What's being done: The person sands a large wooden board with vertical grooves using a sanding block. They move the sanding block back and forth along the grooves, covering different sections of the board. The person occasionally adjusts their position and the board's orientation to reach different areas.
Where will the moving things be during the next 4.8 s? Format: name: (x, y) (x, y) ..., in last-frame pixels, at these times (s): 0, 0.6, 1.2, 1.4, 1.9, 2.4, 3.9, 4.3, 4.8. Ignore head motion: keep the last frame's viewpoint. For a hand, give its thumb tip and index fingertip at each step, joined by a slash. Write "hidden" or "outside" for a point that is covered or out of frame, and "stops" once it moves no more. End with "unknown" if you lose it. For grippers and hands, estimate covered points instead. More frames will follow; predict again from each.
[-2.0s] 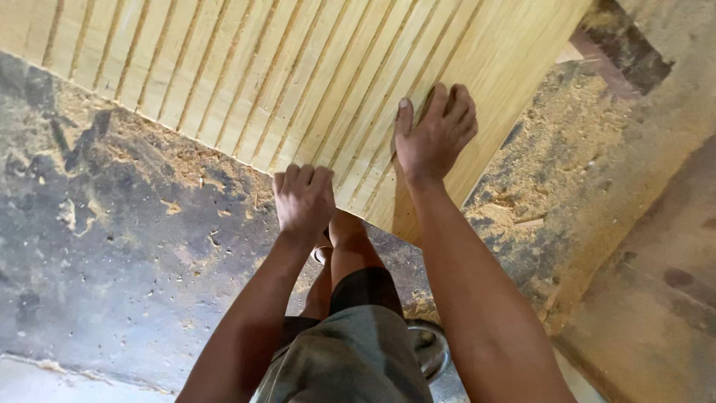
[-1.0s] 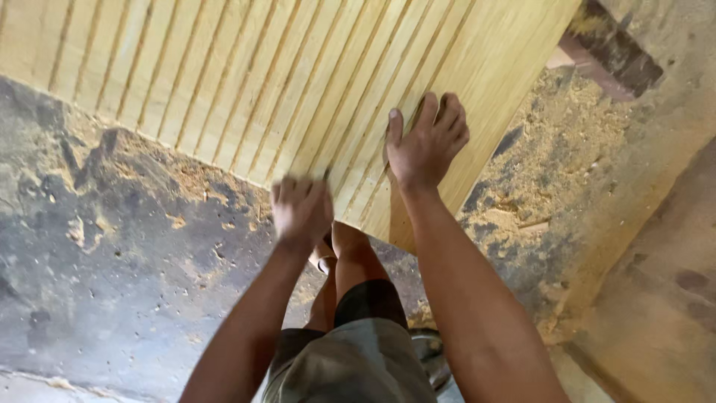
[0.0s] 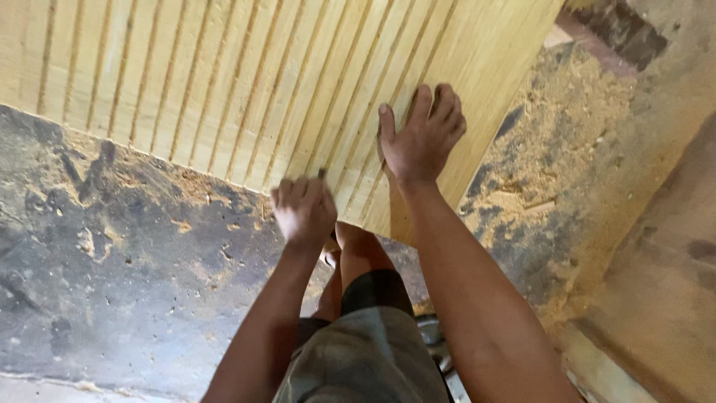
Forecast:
small folded brown sandpaper strip: (321, 176) (338, 128) (330, 152) (325, 163) (342, 129) (346, 121) (368, 114) (371, 130) (369, 130)
left hand: (322, 180)/(320, 191) (333, 143)/(329, 146) (329, 161)/(324, 167) (325, 168)/(323, 178) (338, 138)/(340, 130) (342, 132)/(341, 138) (339, 26)/outside (378, 9)/outside (378, 10)/outside
right hand: (385, 108)/(423, 89) (386, 107)/(424, 89) (387, 108)/(425, 91) (389, 107)/(426, 91) (390, 109)/(428, 91) (389, 109)/(426, 93) (370, 120)/(399, 111) (368, 135)/(376, 120) (371, 134)/(374, 120)

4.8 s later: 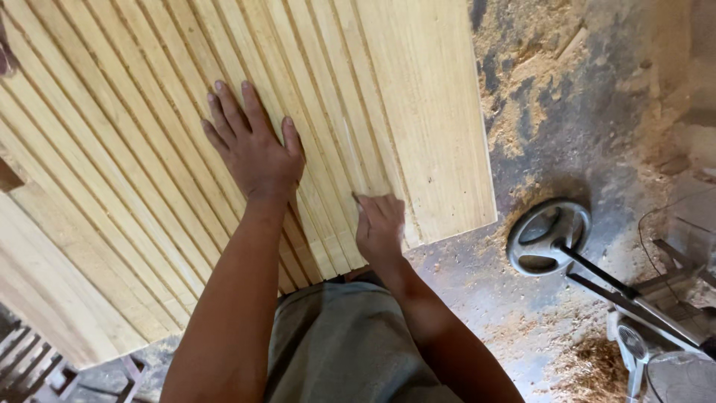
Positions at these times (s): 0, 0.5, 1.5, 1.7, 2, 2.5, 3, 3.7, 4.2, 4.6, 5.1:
small folded brown sandpaper strip: (357, 199) (350, 189) (341, 171) (335, 156) (336, 155) (334, 146) (358, 208) (312, 82) (300, 31) (303, 35) (298, 21)
right hand: (361, 199)/(353, 189) (354, 188)/(348, 181) (346, 175)/(341, 166) (342, 163)/(336, 152) (341, 164)/(334, 152) (338, 155)/(334, 147) (359, 213)/(354, 201) (321, 99)/(314, 84) (310, 50)/(305, 36) (311, 49)/(305, 31) (309, 35)/(299, 11)

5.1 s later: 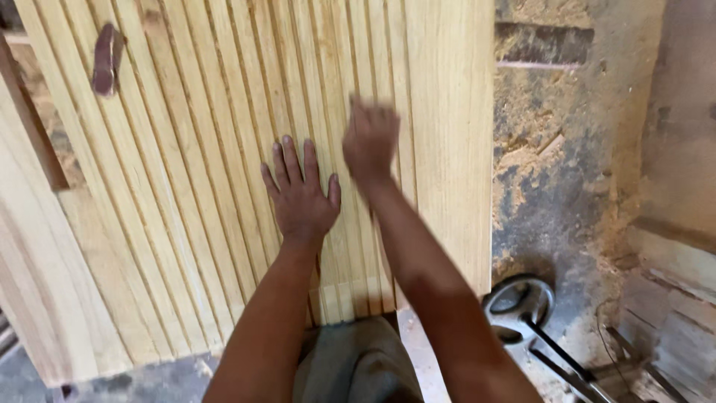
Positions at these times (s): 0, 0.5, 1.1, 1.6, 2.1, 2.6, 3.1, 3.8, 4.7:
small folded brown sandpaper strip: (352, 102) (359, 59) (369, 207) (368, 207) (380, 268) (388, 312) (385, 302) (377, 265) (399, 308)
left hand: (333, 175)/(305, 140) (335, 179)/(307, 143) (335, 182)/(307, 147) (336, 184)/(307, 150) (334, 179)/(305, 145) (330, 184)/(301, 153) (329, 185)/(298, 155) (329, 185)/(299, 154) (392, 324)/(391, 318)
right hand: (358, 113)/(354, 94) (363, 72)/(361, 56) (371, 214)/(368, 199) (371, 214)/(370, 200) (383, 281)/(381, 261) (387, 313)/(390, 304) (385, 301)/(386, 291) (381, 277)/(381, 267) (409, 302)/(408, 299)

